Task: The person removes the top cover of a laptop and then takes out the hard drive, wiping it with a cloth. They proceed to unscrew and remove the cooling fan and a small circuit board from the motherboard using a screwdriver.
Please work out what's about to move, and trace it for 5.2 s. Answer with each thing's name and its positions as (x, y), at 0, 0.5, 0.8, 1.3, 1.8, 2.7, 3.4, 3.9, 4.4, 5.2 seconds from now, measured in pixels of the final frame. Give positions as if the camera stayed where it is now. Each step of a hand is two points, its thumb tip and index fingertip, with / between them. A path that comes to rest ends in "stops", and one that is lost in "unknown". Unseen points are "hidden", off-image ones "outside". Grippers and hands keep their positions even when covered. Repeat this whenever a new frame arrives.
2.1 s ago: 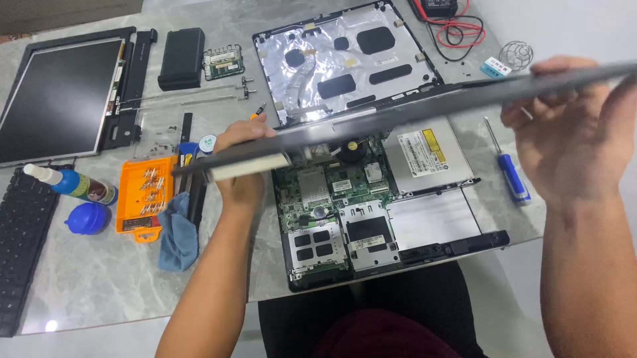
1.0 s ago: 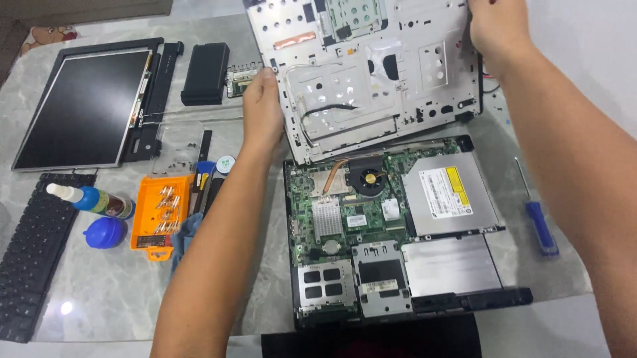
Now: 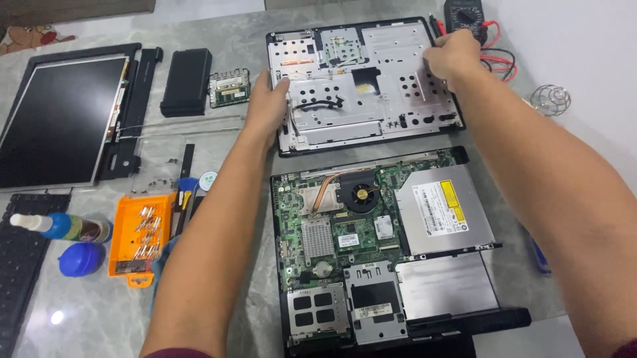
left hand: (285, 78)/(267, 68) (284, 70)/(256, 62) (283, 72)/(254, 51) (296, 301)/(273, 236) (330, 357)/(279, 291) outside/(286, 296) (298, 309)/(263, 228) (313, 207)/(312, 167) (314, 202)/(315, 174) (316, 203)/(317, 178)
right hand: (427, 51)/(438, 43) (422, 57)/(428, 46) (423, 58)/(437, 40) (486, 137)/(483, 106) (469, 270)/(474, 234) (458, 272)/(478, 229) (504, 264)/(525, 234) (441, 268)/(449, 235) (411, 244)/(443, 191) (520, 268)/(532, 240)

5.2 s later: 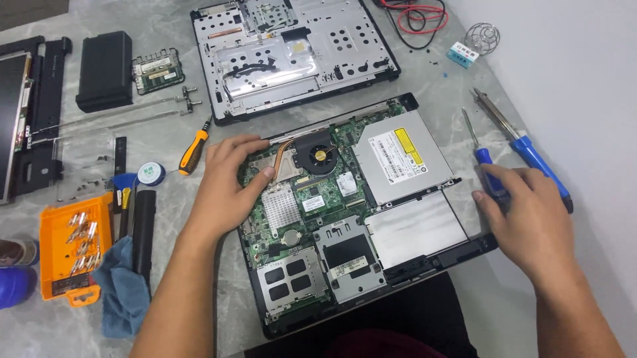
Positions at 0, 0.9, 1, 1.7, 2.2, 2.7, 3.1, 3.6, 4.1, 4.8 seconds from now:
silver optical drive with yellow label: (401, 157) (395, 151) (399, 148) (469, 124) (327, 130) (291, 135) (281, 152) (311, 162) (328, 166) (307, 166)
left hand: (272, 168)/(269, 144) (275, 170)/(269, 143) (274, 170)/(268, 143) (270, 166)/(267, 136) (283, 192)/(308, 150) (248, 160)/(260, 143) (250, 163)/(253, 140) (242, 179)/(262, 173) (265, 185)/(242, 165) (272, 165)/(272, 162)
right hand: (481, 195)/(486, 168) (358, 169)/(397, 123) (363, 169)/(403, 121) (578, 95)/(477, 62) (299, 185)/(311, 95) (325, 138)/(329, 102) (315, 163)/(312, 151) (337, 151)/(332, 141) (346, 159)/(350, 149) (336, 168)/(342, 151)

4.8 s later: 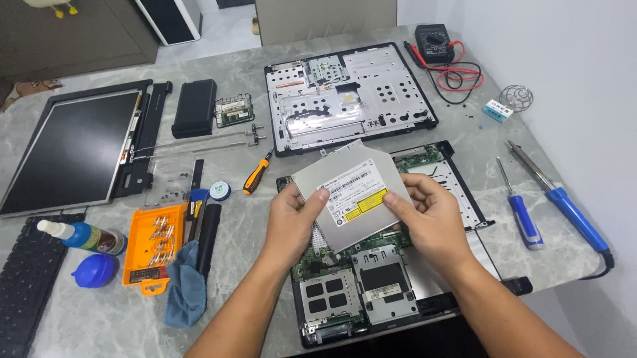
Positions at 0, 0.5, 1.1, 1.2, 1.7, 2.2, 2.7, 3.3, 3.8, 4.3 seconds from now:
silver optical drive with yellow label: (353, 194) (361, 205) (359, 204) (359, 203) (363, 197) (270, 160) (276, 158) (262, 147) (301, 164) (308, 169)
blue cloth: (184, 287) (184, 287) (184, 287) (184, 287) (184, 287) (184, 287) (178, 303) (175, 234) (281, 195) (291, 188)
left hand: (328, 188)/(326, 187) (334, 193)/(337, 196) (324, 186)/(335, 197) (315, 184)/(336, 197) (328, 209)/(342, 191) (217, 169)/(249, 150) (256, 161)/(252, 157) (233, 158)/(267, 149) (229, 180)/(293, 159) (247, 185)/(301, 161)
right hand: (382, 195)/(387, 182) (368, 209)/(387, 189) (403, 193)/(386, 187) (401, 193)/(388, 187) (401, 200)/(412, 192) (331, 246)/(330, 234) (173, 297)/(201, 268) (194, 215)/(219, 219) (282, 250)/(258, 208) (290, 284)/(272, 193)

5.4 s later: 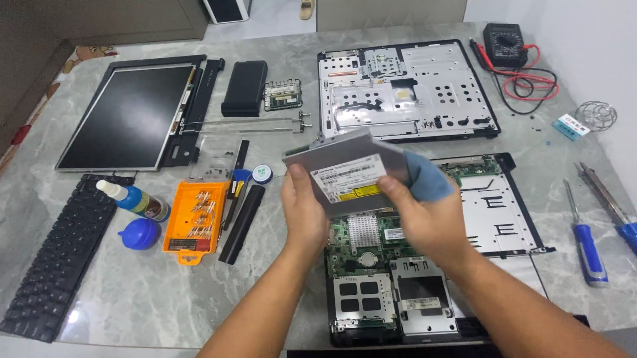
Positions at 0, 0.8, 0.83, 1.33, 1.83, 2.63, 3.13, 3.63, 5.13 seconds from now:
silver optical drive with yellow label: (348, 176) (325, 206) (322, 203) (312, 199) (303, 193) (294, 186) (301, 190) (373, 171) (363, 215)
blue cloth: (426, 179) (336, 194) (325, 205) (346, 173) (311, 184) (287, 247) (384, 208) (432, 186) (356, 212)
left hand: (294, 168)/(319, 156) (307, 169)/(339, 130) (313, 165)/(337, 130) (260, 181)/(320, 129) (254, 175)/(314, 132) (242, 180)/(295, 135) (241, 181)/(300, 129) (311, 164)/(344, 147) (358, 213)/(342, 205)
right hand: (366, 181)/(364, 169) (329, 283)/(324, 181) (325, 293)/(314, 196) (321, 245)/(336, 154) (298, 258)/(300, 193) (310, 261)/(285, 240) (401, 197)/(378, 187) (438, 169)/(415, 163) (385, 232)/(350, 195)

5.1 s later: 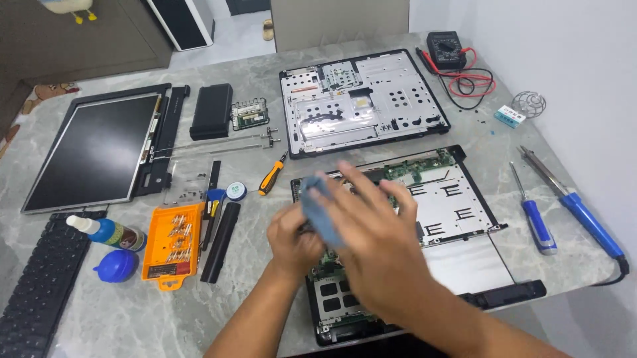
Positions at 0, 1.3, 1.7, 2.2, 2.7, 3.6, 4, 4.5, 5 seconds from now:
silver optical drive with yellow label: (333, 214) (369, 197) (355, 197) (352, 206) (355, 191) (251, 177) (222, 266) (257, 244) (262, 241)
blue cloth: (320, 209) (429, 193) (408, 174) (374, 168) (392, 149) (456, 207) (457, 205) (374, 225) hidden
left hand: (329, 213)/(312, 207) (378, 241)/(380, 213) (330, 189)/(339, 176) (321, 205)/(344, 205) (319, 188)/(335, 186) (216, 164)/(207, 161) (168, 251)/(185, 228) (207, 244)/(201, 229) (214, 229)/(210, 216)
right hand: (349, 224)/(314, 194) (406, 200)/(399, 182) (392, 188)/(385, 173) (344, 209)/(368, 148) (390, 177)/(377, 142) (436, 214)/(433, 195) (441, 216)/(432, 188) (352, 246)/(339, 203) (295, 311)/(247, 229)

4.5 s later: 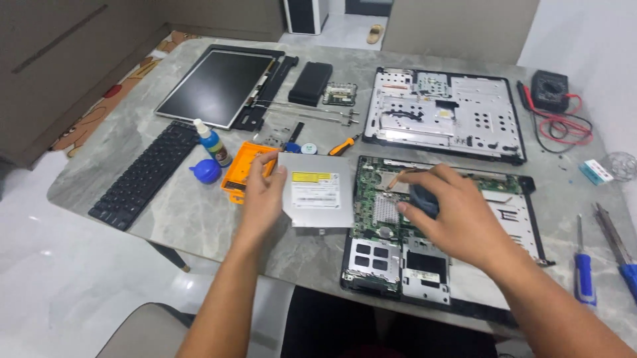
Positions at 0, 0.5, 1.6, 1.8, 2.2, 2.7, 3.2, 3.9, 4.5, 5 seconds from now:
silver optical drive with yellow label: (316, 190) (325, 185) (359, 49) (352, 55) (350, 66) (342, 67) stops
blue cloth: (423, 201) hidden hidden hidden (370, 74) (369, 74) (375, 55) (451, 134) (573, 235) (583, 262)
left hand: (284, 169)/(283, 158) (297, 156)/(295, 148) (356, 99)/(347, 96) (354, 104)/(346, 100) (350, 108)/(343, 102) (347, 109)/(340, 100) (334, 103)/(319, 98) (363, 178)/(369, 155) (368, 219)/(380, 198) (365, 211)/(379, 198)
right hand: (398, 209)/(399, 175) (332, 243)/(320, 166) (362, 70)/(357, 30) (353, 74)/(351, 41) (351, 80)/(348, 53) (344, 83)/(337, 54) (360, 67)/(354, 43) (452, 149)/(432, 129) (569, 224)/(572, 206) (606, 264)/(594, 242)

